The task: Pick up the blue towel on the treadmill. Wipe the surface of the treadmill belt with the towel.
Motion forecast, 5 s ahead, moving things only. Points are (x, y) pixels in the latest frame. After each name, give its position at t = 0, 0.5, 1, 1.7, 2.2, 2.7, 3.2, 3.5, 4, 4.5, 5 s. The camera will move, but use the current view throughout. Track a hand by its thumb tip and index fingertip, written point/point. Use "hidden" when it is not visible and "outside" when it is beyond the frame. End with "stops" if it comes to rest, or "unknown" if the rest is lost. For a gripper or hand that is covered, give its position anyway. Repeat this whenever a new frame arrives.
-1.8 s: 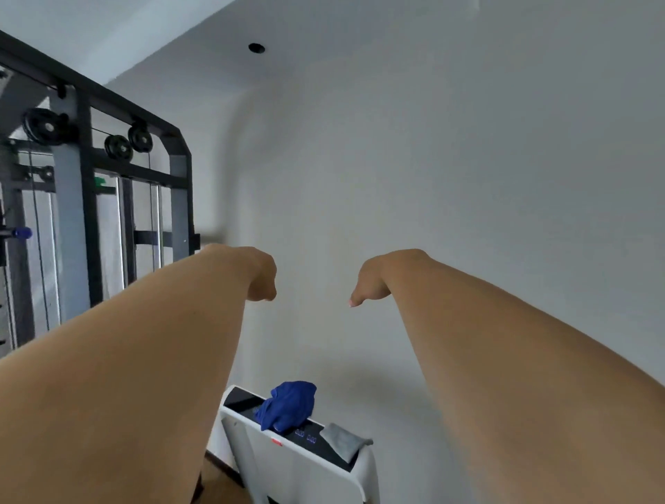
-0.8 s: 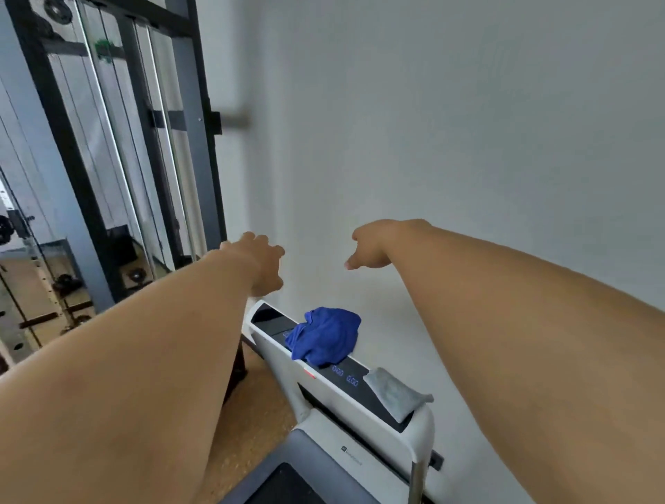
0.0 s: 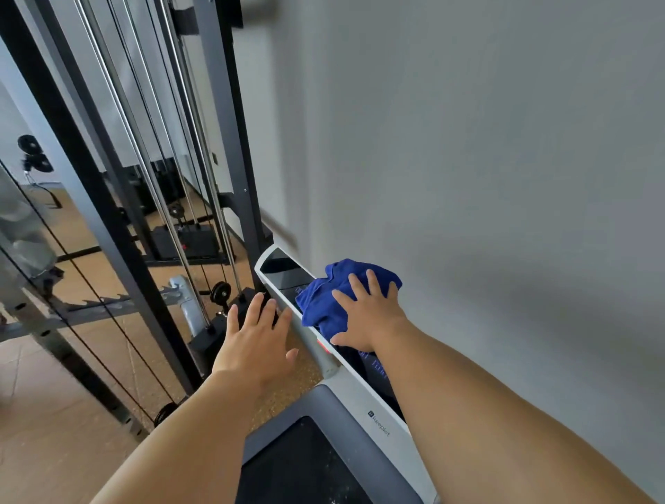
blue towel: (343, 294) (333, 286) (272, 265) (195, 376) (250, 457) (243, 486) outside outside outside outside (235, 500)
left hand: (298, 342)/(288, 299) (277, 349)/(267, 309) (190, 309)/(181, 267) (117, 432)/(102, 387) outside/(189, 471) outside outside outside stops
right hand: (333, 335)/(335, 288) (342, 289)/(347, 282) (297, 257)/(299, 255) (217, 362)/(221, 340) (254, 451)/(266, 443) (246, 487)/(252, 471) outside outside outside/(227, 498) outside outside/(223, 496)

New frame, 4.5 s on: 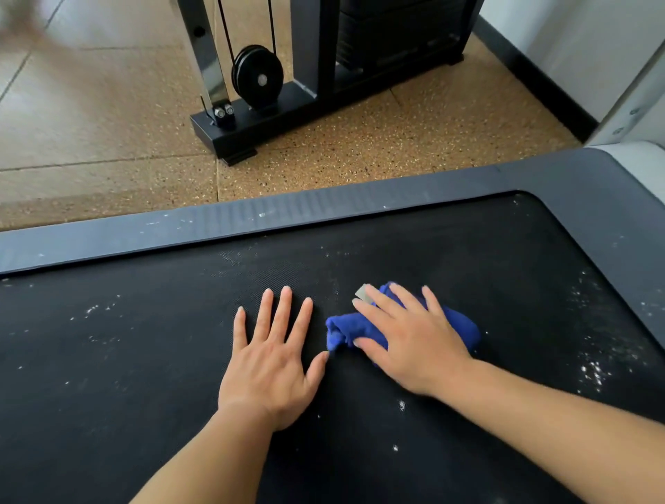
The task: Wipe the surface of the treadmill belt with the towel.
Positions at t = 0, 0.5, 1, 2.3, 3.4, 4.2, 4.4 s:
blue towel: (400, 324) (369, 254) (467, 452) (510, 454) (450, 450) (456, 365) (440, 453)
left hand: (323, 350)/(305, 300) (325, 350)/(306, 296) (329, 348)/(304, 294) (379, 329)/(362, 285) (370, 332)/(363, 290) (360, 341)/(358, 300) (353, 345)/(349, 303)
right hand: (360, 340)/(360, 308) (333, 263)/(339, 240) (432, 452)/(431, 451) (474, 467)/(474, 435) (407, 464)/(410, 436) (412, 357)/(425, 341) (397, 472)/(397, 428)

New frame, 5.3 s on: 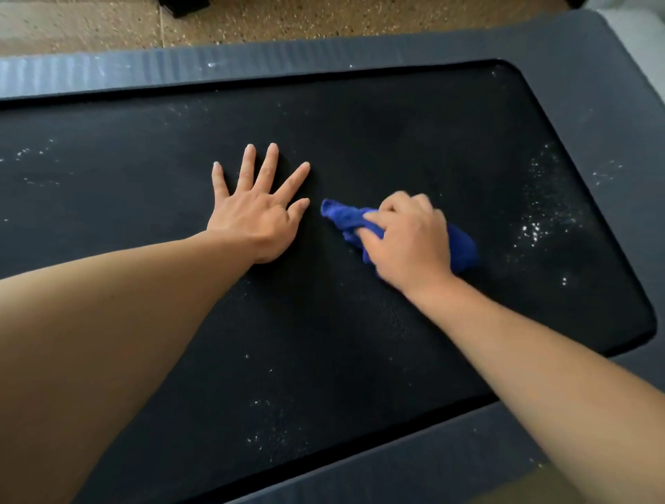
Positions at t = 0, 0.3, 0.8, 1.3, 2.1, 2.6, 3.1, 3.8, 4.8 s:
blue towel: (400, 237) (383, 305) (381, 282) (428, 218) (443, 185) (472, 271) (456, 148) (499, 272) (486, 163)
left hand: (303, 195)/(303, 159) (299, 200)/(298, 163) (299, 199)/(298, 162) (309, 200)/(296, 154) (377, 217)/(359, 170) (375, 221)/(351, 176) (390, 214)/(367, 169) (400, 227)/(357, 192) (398, 232)/(371, 195)
right hand: (360, 227)/(363, 230) (349, 312)/(353, 309) (344, 293)/(346, 289) (395, 193)/(405, 193) (411, 176)/(421, 168) (431, 275)/(449, 281) (418, 135)/(433, 144) (467, 281)/(481, 281) (451, 174)/(473, 173)

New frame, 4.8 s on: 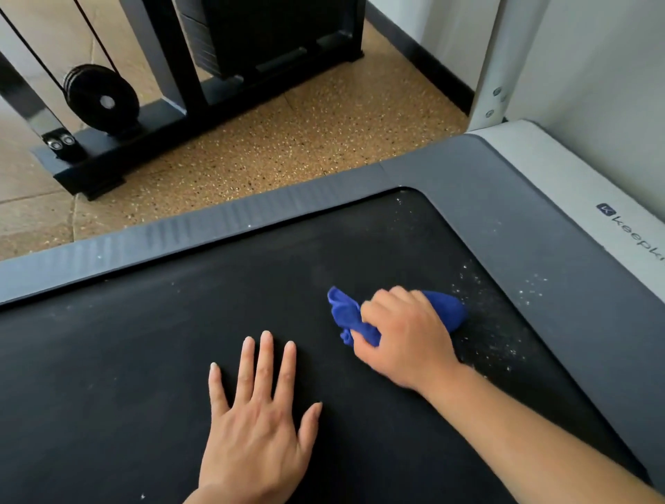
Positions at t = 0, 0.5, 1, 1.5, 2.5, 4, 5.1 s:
blue towel: (393, 315) outside (396, 238) (432, 278) (425, 250) (517, 387) (543, 445)
left hand: (312, 409)/(284, 359) (354, 383)/(328, 323) (350, 384)/(331, 334) (350, 386)/(326, 336) (363, 360)/(327, 324) (368, 355)/(328, 308) (374, 359)/(335, 307)
right hand: (360, 329)/(380, 331) outside (355, 236)/(371, 235) (397, 286)/(416, 288) (385, 248)/(401, 249) (460, 367)/(481, 379) (478, 401)/(504, 422)

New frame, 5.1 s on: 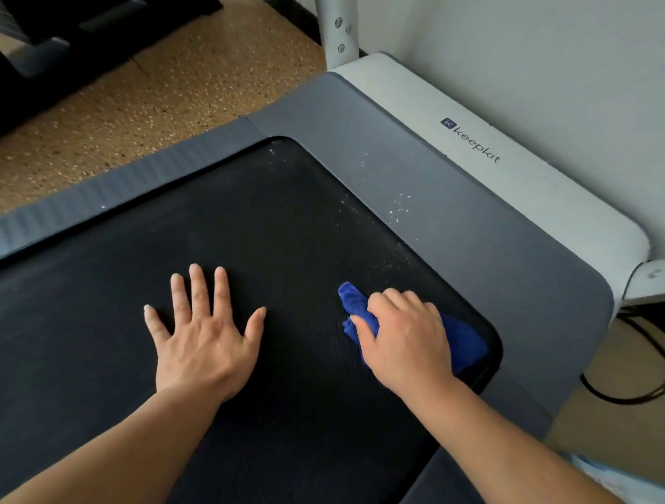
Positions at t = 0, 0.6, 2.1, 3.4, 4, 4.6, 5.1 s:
blue towel: (410, 333) (405, 350) (328, 297) (376, 352) (346, 278) (389, 320) (393, 319)
left hand: (257, 304)/(213, 267) (261, 313)/(227, 264) (266, 295)/(244, 251) (259, 292)/(241, 250) (259, 293)/(242, 253) (259, 291)/(240, 250) (279, 312)/(271, 273)
right hand: (359, 314)/(378, 324) (351, 354)/(373, 362) (307, 300)/(333, 257) (383, 354)/(381, 339) (345, 281)/(351, 270) (380, 328)/(411, 289) (371, 342)/(415, 283)

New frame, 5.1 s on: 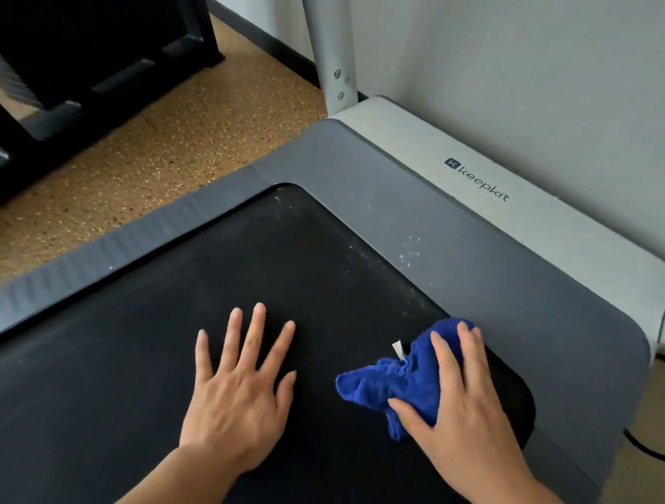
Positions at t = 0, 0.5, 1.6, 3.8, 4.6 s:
blue towel: (414, 376) (358, 315) (372, 311) (240, 239) (273, 214)
left hand: (292, 373)/(281, 327) (305, 366)/(291, 320) (288, 349)/(255, 322) (288, 356)/(254, 323) (177, 360)/(139, 320)
right hand: (392, 404)/(433, 334) (353, 313)/(377, 278) (394, 318)/(384, 299) (250, 228)/(240, 220) (284, 206)/(281, 202)

